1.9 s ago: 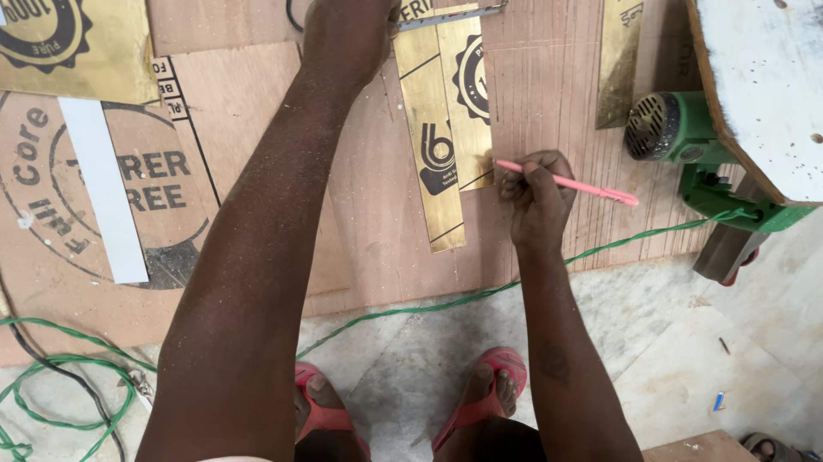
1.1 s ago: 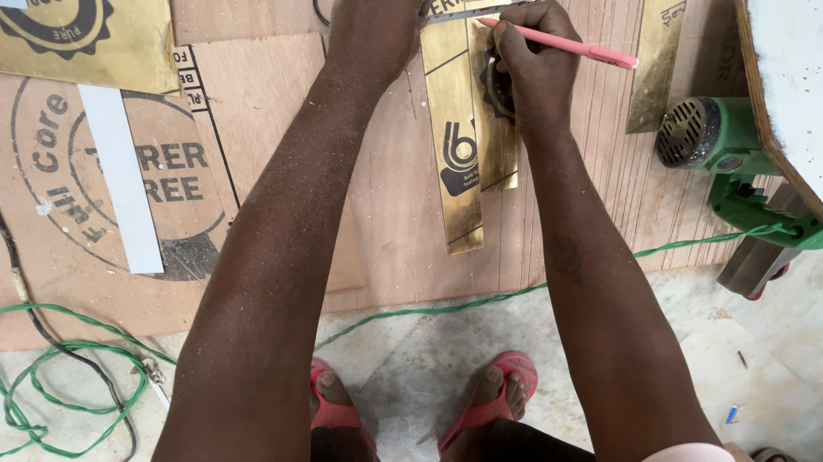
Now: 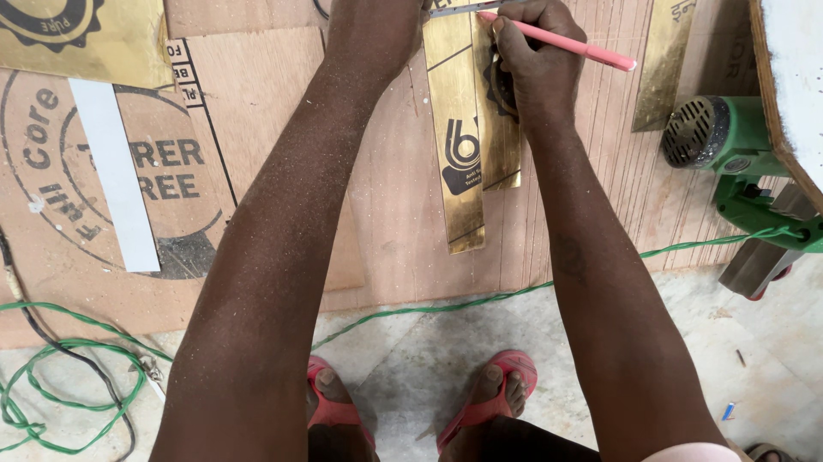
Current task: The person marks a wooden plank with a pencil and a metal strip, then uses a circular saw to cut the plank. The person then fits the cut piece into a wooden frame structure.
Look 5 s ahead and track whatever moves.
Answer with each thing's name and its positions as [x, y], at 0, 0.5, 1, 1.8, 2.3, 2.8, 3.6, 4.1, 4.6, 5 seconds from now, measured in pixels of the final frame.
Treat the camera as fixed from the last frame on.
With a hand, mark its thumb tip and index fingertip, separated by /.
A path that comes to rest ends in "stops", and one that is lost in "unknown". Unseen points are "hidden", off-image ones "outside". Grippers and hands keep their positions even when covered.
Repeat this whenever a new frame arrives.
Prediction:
pink pen: [557, 40] [557, 43] [557, 44] [597, 24] [596, 160] [594, 188] stops
blue tape measure: hidden hidden hidden hidden [171, 167] [158, 210] stops
rectangular plywood plank: [260, 145] [260, 145] [260, 145] [260, 145] [260, 145] [284, 169] [424, 136] [427, 129] [423, 129] [394, 134]
right hand: [501, 23]/[505, 27] [499, 23]/[505, 29] [501, 26]/[505, 30] [544, 3]/[546, 8] [566, 188]/[602, 214] [366, 264]/[380, 229] [492, 220]/[500, 199] [489, 217]/[501, 190] [481, 236]/[508, 199] [425, 283]/[462, 240]

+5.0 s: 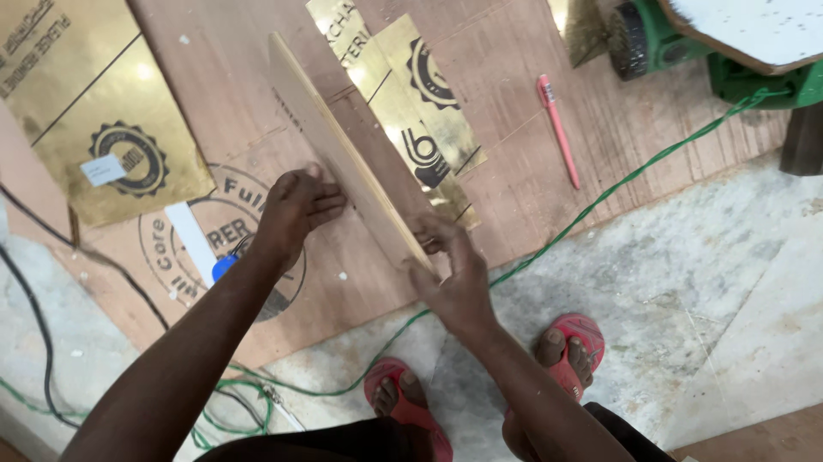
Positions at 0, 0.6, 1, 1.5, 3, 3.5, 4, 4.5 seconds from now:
rectangular plywood plank: [345, 160] [295, 201] [357, 163] [369, 165] [372, 136] stops
left hand: [318, 174]/[325, 176] [281, 221]/[286, 214] [330, 192]/[309, 179] [309, 156]/[276, 108] [304, 95]/[291, 71] stops
right hand: [405, 265]/[418, 221] [336, 323]/[340, 272] [444, 238]/[457, 216] [452, 257]/[467, 205] [456, 233]/[470, 183] stops

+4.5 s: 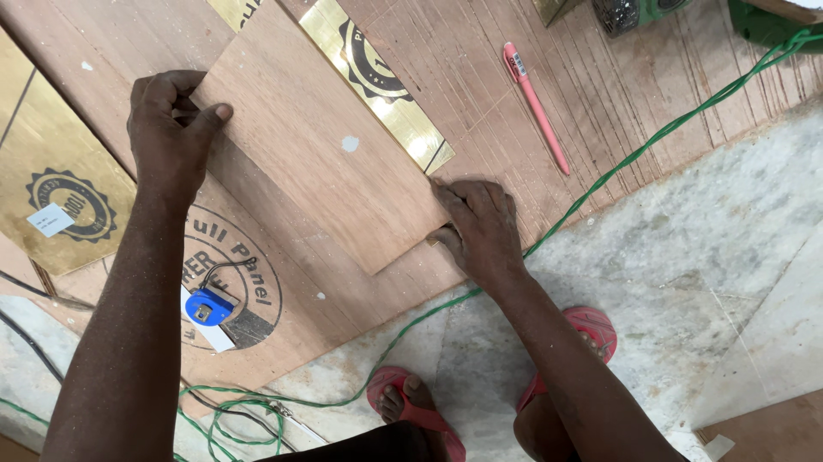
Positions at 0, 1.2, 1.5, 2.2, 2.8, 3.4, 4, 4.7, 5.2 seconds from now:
pink pen: [538, 108] [538, 108] [538, 108] [522, 94] [366, 287] [363, 302] stops
rectangular plywood plank: [321, 137] [323, 136] [324, 137] [323, 141] [325, 145] [318, 144] [325, 155] [348, 126] [348, 121]
green circular saw with a wooden base plate: [752, 15] [752, 15] [752, 15] [752, 15] [752, 15] outside [390, 185] [383, 245] [408, 224]
left hand: [228, 110]/[204, 85] [351, 170]/[307, 81] [407, 195]/[318, 84] [411, 189]/[310, 77] [411, 189]/[312, 74] [407, 185]/[311, 72] [397, 188]/[309, 79] [360, 122]/[320, 56] [365, 121]/[319, 55]
right hand: [429, 240]/[435, 183] [430, 238]/[436, 184] [431, 239]/[437, 186] [526, 147]/[541, 133] [404, 292]/[404, 280] outside [689, 165]/[678, 88] [565, 251]/[552, 205] [556, 253]/[552, 213]

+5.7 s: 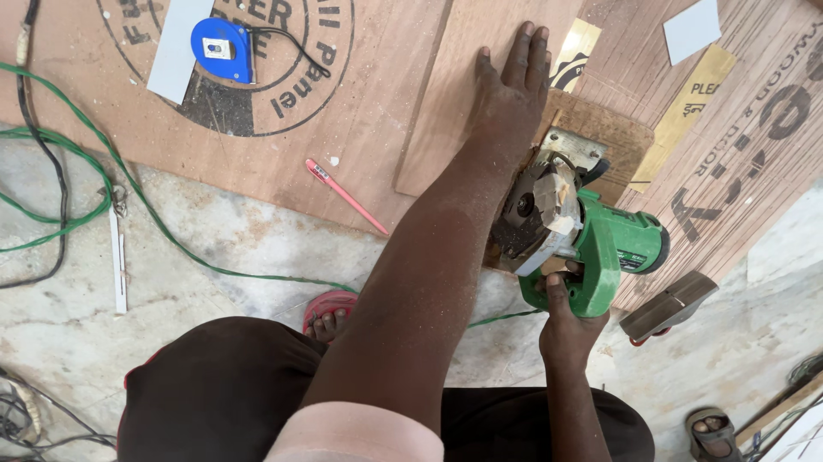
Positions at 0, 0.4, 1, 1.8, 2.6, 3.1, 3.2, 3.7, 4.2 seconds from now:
pink pen: [346, 196] [346, 196] [346, 196] [346, 196] [346, 196] [421, 222] [515, 240] [567, 211] [568, 209]
rectangular plywood plank: [478, 85] [490, 93] [524, 136] [526, 125] [492, 101] [469, 110] stops
green circular saw with a wooden base plate: [574, 218] [614, 236] [677, 259] [660, 256] stops
left hand: [503, 104]/[552, 49] [501, 116]/[555, 45] [490, 177]/[561, 72] [436, 95]/[420, 40] [334, 65]/[329, 51] [247, 90]/[231, 36] [296, 121]/[303, 78] [509, 166]/[526, 149] [500, 165]/[518, 146]
right hand: [553, 279]/[568, 265] [633, 311]/[645, 297] [670, 294]/[665, 282] [535, 303]/[526, 301] [418, 199]/[428, 185] [404, 257]/[413, 260] [475, 251]/[476, 247] [531, 182]/[535, 184] [529, 178]/[535, 182]

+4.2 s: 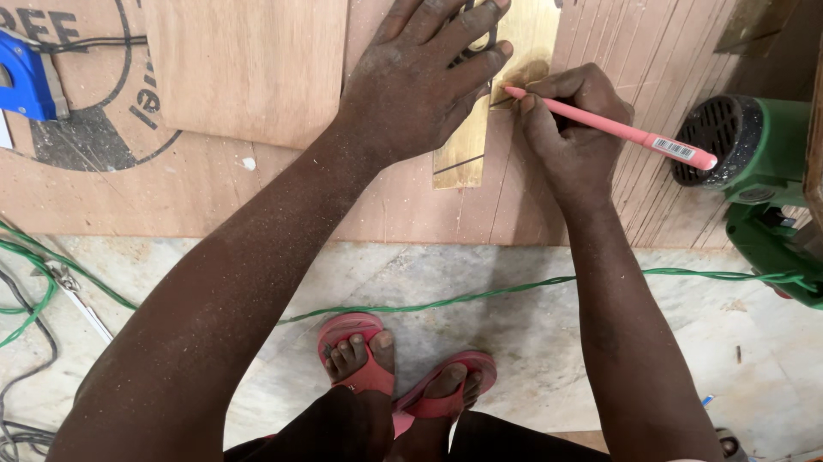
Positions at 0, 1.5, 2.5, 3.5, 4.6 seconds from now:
pink pen: [610, 126] [605, 126] [604, 130] [672, 45] outside
left hand: [475, 92]/[493, 50] [479, 93]/[495, 52] [478, 89]/[493, 50] [506, 13]/outside [504, 13]/outside
right hand: [528, 96]/[540, 100] [530, 94]/[536, 104] [531, 96]/[540, 105] outside/[585, 1] outside

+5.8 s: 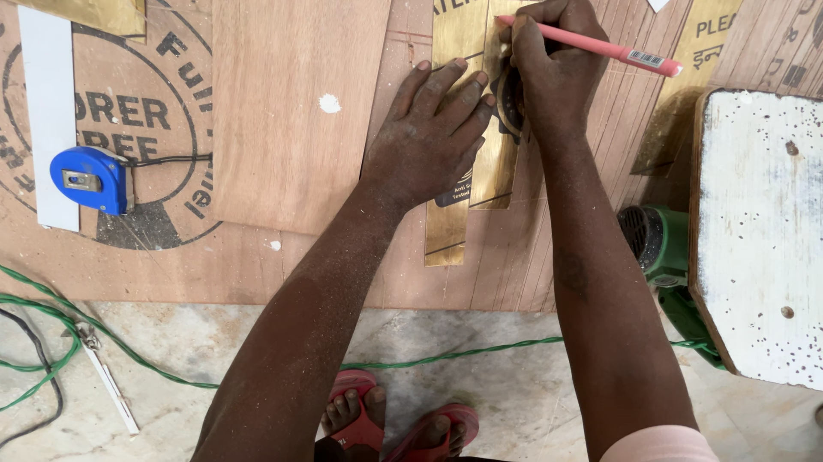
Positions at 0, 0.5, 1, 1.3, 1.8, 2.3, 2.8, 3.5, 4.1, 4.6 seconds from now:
pink pen: [589, 44] [597, 39] [549, 249] [529, 265] [527, 247] stops
rectangular plywood plank: [297, 95] [297, 95] [297, 95] [297, 95] [299, 96] [395, 122] [413, 125] stops
left hand: [481, 142]/[487, 100] [479, 141]/[486, 98] [478, 130]/[483, 95] [414, 121]/[398, 54] [229, 56]/[233, 75] [325, 110]/[316, 83] [348, 116]/[332, 86] [338, 128]/[331, 101] [345, 128]/[331, 116] [346, 130]/[333, 117]
right hand: [526, 17]/[527, 26] [528, 22]/[530, 30] [556, 234]/[559, 201] [536, 257]/[546, 229] [343, 247]/[373, 208] [423, 280]/[455, 255] [441, 265]/[466, 247] [450, 263]/[472, 245] stops

